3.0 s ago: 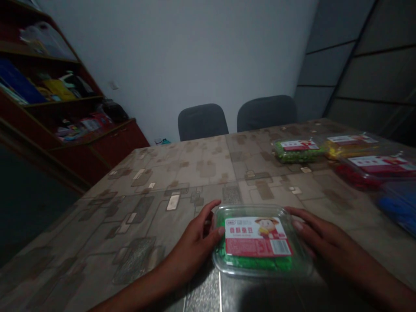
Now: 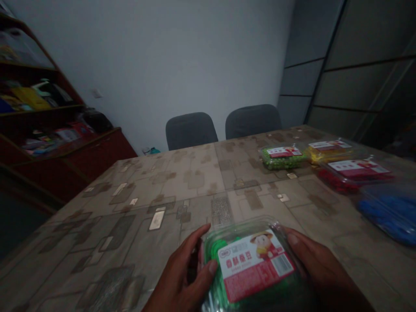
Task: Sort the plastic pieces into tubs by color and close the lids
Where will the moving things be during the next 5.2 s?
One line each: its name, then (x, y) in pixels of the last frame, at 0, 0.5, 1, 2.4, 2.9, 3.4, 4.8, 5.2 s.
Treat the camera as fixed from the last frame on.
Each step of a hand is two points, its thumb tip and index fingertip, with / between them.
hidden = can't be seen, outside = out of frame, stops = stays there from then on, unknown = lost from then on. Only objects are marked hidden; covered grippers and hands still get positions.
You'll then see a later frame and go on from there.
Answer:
clear plastic tub of dark green pieces with pink label: (254, 267) (250, 268) (249, 266) (247, 268) (250, 269) (247, 235) (245, 233) (248, 231)
left hand: (216, 253)/(211, 228) (210, 251)/(212, 234) (210, 248)/(210, 241) (207, 273)/(207, 248) (208, 270)/(205, 243) (218, 227)/(212, 212) (234, 268)/(216, 201) (233, 262)/(215, 202)
right hand: (287, 228)/(265, 227) (281, 229)/(260, 229) (277, 228)/(256, 224) (259, 220)/(252, 231) (263, 221)/(252, 228) (263, 216)/(254, 208) (247, 253)/(244, 266) (249, 253)/(246, 264)

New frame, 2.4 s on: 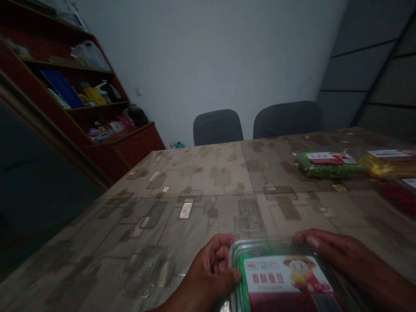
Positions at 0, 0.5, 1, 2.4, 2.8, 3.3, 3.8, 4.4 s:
clear plastic tub of dark green pieces with pink label: (287, 283) (290, 285) (285, 246) (283, 243) (287, 242) (284, 242) (285, 241) (283, 239)
left hand: (242, 276)/(237, 248) (244, 274)/(236, 243) (252, 230)/(243, 213) (267, 278)/(250, 203) (266, 271)/(248, 203) (273, 281)/(247, 201) (261, 291)/(248, 204) (262, 291)/(248, 206)
right hand: (305, 233)/(291, 242) (309, 235)/(289, 239) (308, 230)/(294, 217) (287, 267)/(283, 280) (290, 267)/(285, 278) (288, 269)/(276, 276) (288, 273)/(273, 273) (288, 267)/(281, 274)

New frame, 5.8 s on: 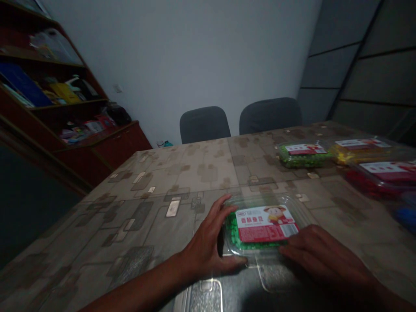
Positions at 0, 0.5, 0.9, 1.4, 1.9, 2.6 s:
left hand: (244, 268)/(238, 210) (245, 264)/(239, 212) (246, 262)/(238, 212) (246, 260)/(238, 212) (248, 267)/(237, 214) (226, 227)/(219, 222)
right hand: (295, 255)/(278, 254) (327, 257)/(302, 248) (313, 253)/(304, 250) (307, 221)/(301, 218) (312, 229)/(305, 225) (304, 232)/(299, 233)

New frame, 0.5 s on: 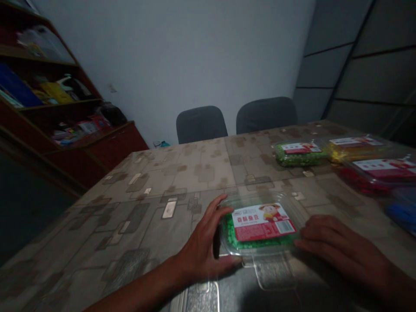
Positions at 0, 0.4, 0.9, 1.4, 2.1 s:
left hand: (241, 264)/(235, 212) (243, 262)/(234, 212) (242, 260)/(234, 212) (244, 266)/(233, 213) (222, 227)/(215, 222)
right hand: (321, 254)/(297, 246) (308, 251)/(299, 248) (302, 219)/(297, 217) (307, 227)/(300, 223) (300, 230)/(295, 231)

